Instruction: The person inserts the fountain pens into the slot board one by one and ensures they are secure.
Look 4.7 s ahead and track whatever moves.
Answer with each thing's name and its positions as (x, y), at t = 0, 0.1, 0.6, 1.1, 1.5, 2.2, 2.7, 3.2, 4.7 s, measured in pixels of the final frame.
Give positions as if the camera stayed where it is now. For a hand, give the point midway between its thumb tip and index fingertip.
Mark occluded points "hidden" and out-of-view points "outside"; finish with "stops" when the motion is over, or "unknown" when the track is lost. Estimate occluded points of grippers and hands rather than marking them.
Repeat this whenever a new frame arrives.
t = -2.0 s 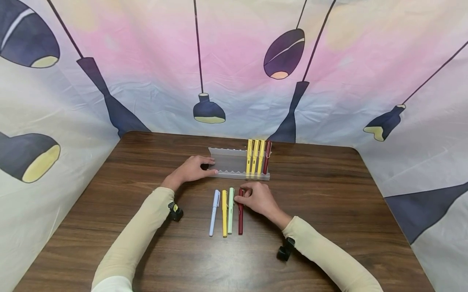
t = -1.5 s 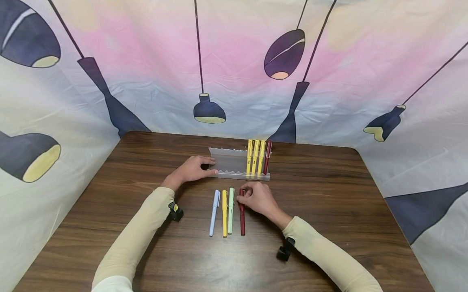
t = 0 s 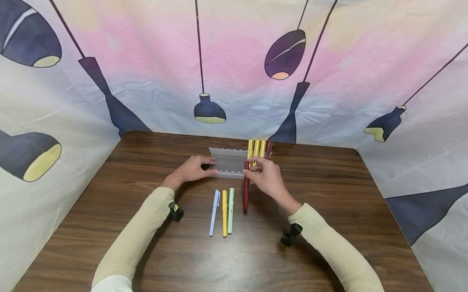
dark red fountain pen: (246, 187) (247, 182) (247, 167) (246, 155) stops
right hand: (239, 167) (239, 164) (241, 149) (241, 140) (240, 141) (237, 145) (237, 146) (238, 145) (232, 177)

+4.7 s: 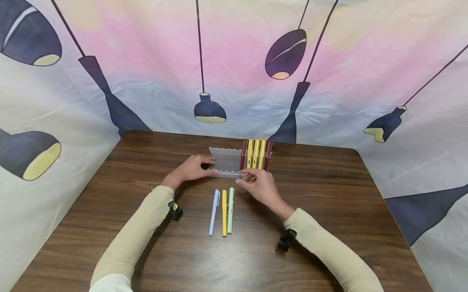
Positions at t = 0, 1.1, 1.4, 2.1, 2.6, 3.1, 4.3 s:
light green fountain pen: (230, 210) (230, 211) (230, 211) (232, 210) (234, 210) (236, 203) (240, 175)
right hand: (232, 177) (223, 192) (223, 193) (224, 193) (225, 192) (227, 184) (233, 157)

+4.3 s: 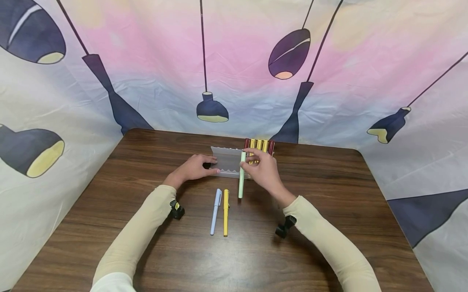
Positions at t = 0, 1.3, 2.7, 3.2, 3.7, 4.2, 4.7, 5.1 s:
light green fountain pen: (242, 175) (241, 153) (239, 157) stops
right hand: (236, 157) (236, 139) (233, 144) (234, 143) (237, 150) (231, 169) (222, 185) (219, 191)

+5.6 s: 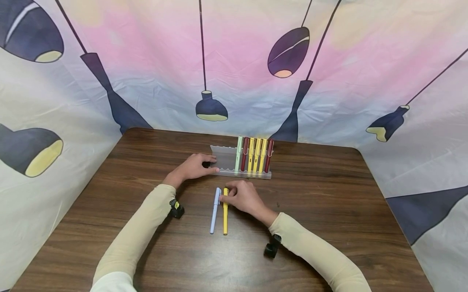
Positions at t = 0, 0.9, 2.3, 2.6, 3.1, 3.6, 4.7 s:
yellow fountain pen: (225, 211) (227, 211) (232, 188) (233, 180) (234, 164) (235, 154) (233, 155)
right hand: (216, 192) (217, 195) (224, 170) (225, 162) (228, 149) (230, 140) (227, 142)

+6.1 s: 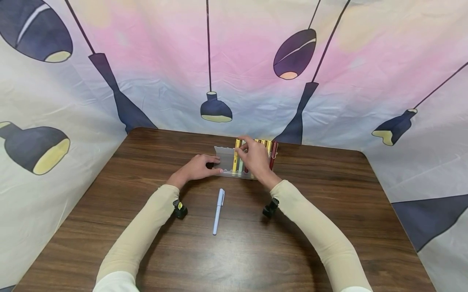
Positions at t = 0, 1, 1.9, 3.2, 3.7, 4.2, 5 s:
right hand: (231, 142) (237, 162) (225, 192) (211, 193) (210, 194) (211, 195) (215, 194)

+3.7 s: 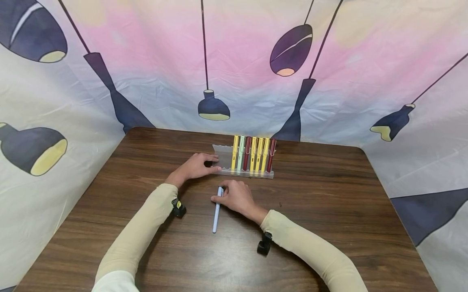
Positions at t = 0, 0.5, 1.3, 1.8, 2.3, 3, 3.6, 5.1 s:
light blue fountain pen: (217, 209) (220, 210) (223, 210) (234, 210) (243, 197) (242, 170) (235, 154) (229, 155)
right hand: (209, 193) (210, 194) (214, 193) (223, 192) (233, 179) (236, 153) (231, 137) (222, 143)

